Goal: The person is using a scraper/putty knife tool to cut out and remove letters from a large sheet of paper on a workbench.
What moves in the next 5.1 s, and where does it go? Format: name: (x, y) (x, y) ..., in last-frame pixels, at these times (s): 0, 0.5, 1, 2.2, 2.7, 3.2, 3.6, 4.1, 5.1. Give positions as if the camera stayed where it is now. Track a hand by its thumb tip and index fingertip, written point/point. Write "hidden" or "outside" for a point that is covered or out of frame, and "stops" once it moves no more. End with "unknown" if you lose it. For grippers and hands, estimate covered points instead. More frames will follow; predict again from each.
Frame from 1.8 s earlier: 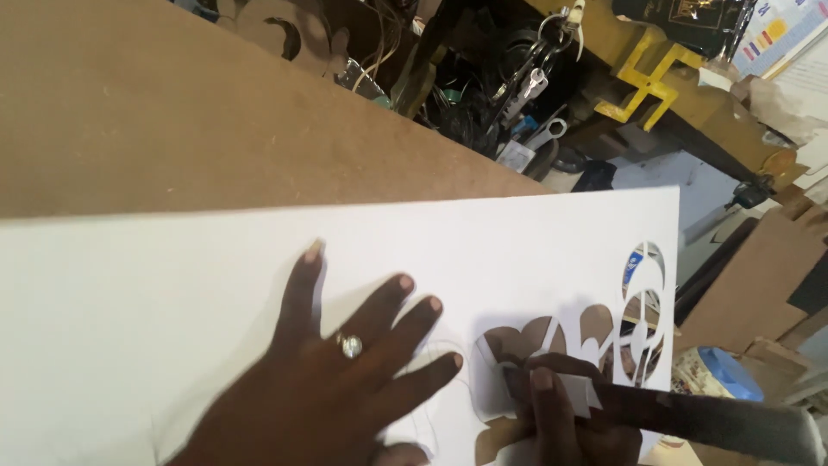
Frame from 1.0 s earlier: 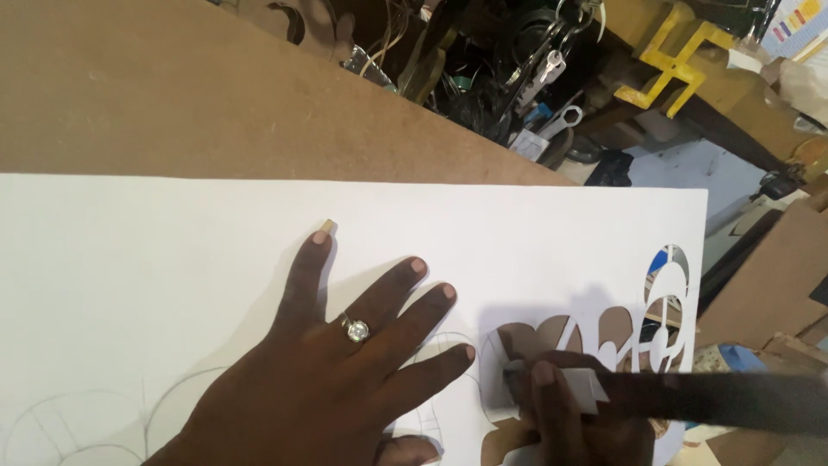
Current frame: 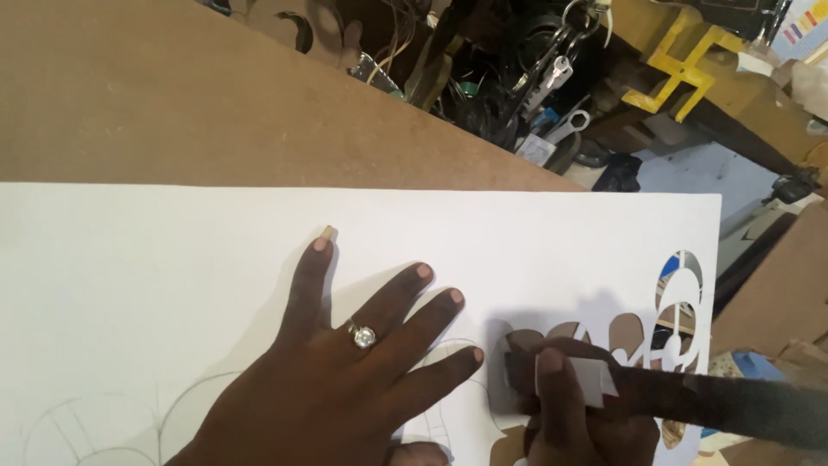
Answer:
large white paper stencil sheet: (188, 362) (189, 362) (189, 364) (140, 260) stops
flat metal cutting blade with taped grip: (673, 393) (667, 375) (646, 336) (653, 309) (629, 275) (578, 255) (621, 298) (609, 322) (598, 320)
left hand: outside/(466, 355) (453, 461)/(464, 357) outside/(464, 353) (456, 361)/(486, 277) (460, 346)/(485, 271) (452, 344)/(487, 268) stops
right hand: (553, 354)/(546, 351) (547, 341)/(530, 345) (527, 352)/(527, 349) (520, 329)/(511, 323) (500, 326)/(497, 320) (498, 318)/(516, 336) (521, 338)/(521, 346) (491, 364)/(493, 358) (500, 372)/(505, 361)

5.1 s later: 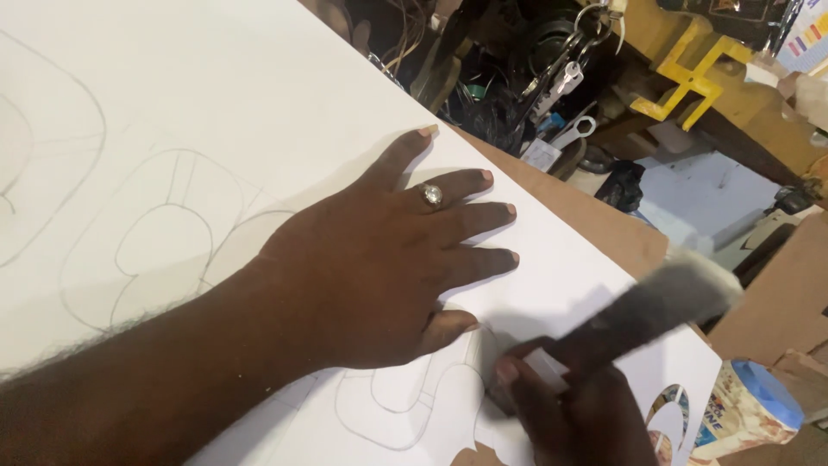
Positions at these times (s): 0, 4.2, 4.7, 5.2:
large white paper stencil sheet: (175, 214) (228, 242) (226, 277) (225, 273)
flat metal cutting blade with taped grip: (615, 330) hidden hidden (575, 449)
left hand: (473, 331)/(512, 254) (487, 407)/(489, 371) (468, 451)/(470, 434) (472, 421)/(481, 357)

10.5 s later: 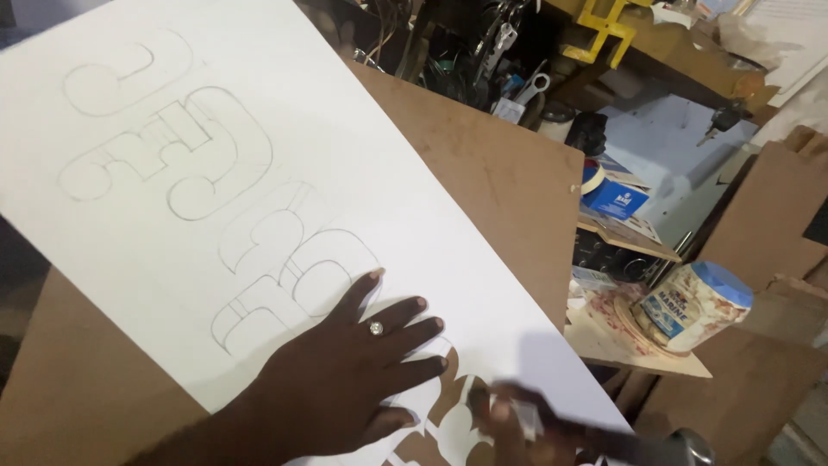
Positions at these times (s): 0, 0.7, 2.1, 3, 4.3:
large white paper stencil sheet: (291, 239) (290, 241) (264, 256) (263, 254) (328, 223)
flat metal cutting blade with taped grip: hidden (525, 324) (516, 338) (521, 337) (462, 434)
left hand: (411, 429)/(435, 364) (409, 426)/(431, 367) (407, 417)/(418, 352) (404, 406)/(413, 349) (390, 390)/(430, 296)

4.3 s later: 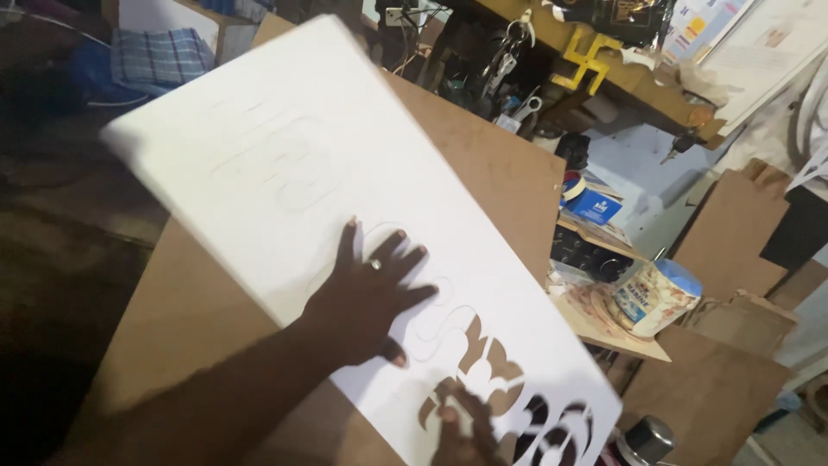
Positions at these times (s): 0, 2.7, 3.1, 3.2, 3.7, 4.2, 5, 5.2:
large white paper stencil sheet: (349, 227) (397, 223) (426, 221) (433, 224) (425, 234) (422, 227) (426, 236) (425, 234)
flat metal cutting blade with taped grip: (463, 421) hidden hidden hidden (547, 395) (493, 309) (486, 327) (486, 326)
left hand: (404, 371)/(437, 289) (391, 316)/(399, 235) (396, 296)/(387, 224) (400, 306)/(391, 227) (398, 343)/(400, 253) (393, 348)/(397, 261) stops

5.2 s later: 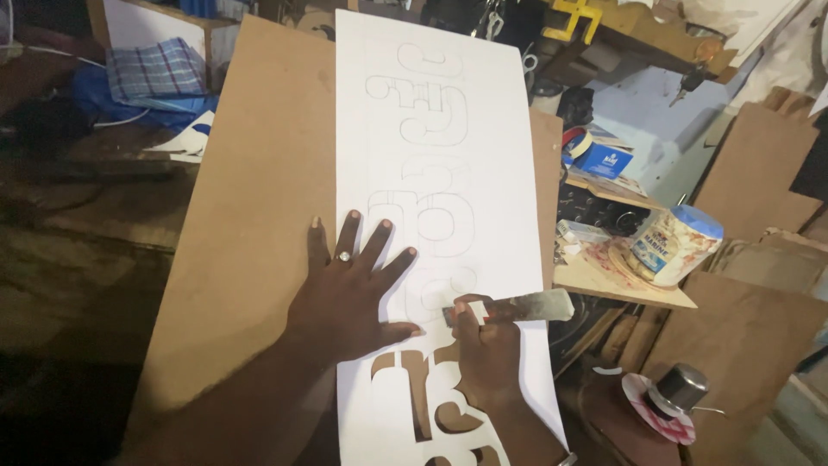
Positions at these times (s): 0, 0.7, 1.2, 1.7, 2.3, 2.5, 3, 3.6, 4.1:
flat metal cutting blade with taped grip: (508, 309) (508, 309) (508, 309) (510, 310) (507, 311) (503, 311) (504, 312) (494, 300) (503, 314)
right hand: (461, 308)/(456, 309) (459, 308)/(454, 310) (460, 308)/(456, 311) (459, 310)/(455, 318) (457, 312)/(451, 316) (455, 311)/(450, 317) (455, 311)/(449, 318) (447, 318)/(448, 323) (455, 323)/(452, 331)

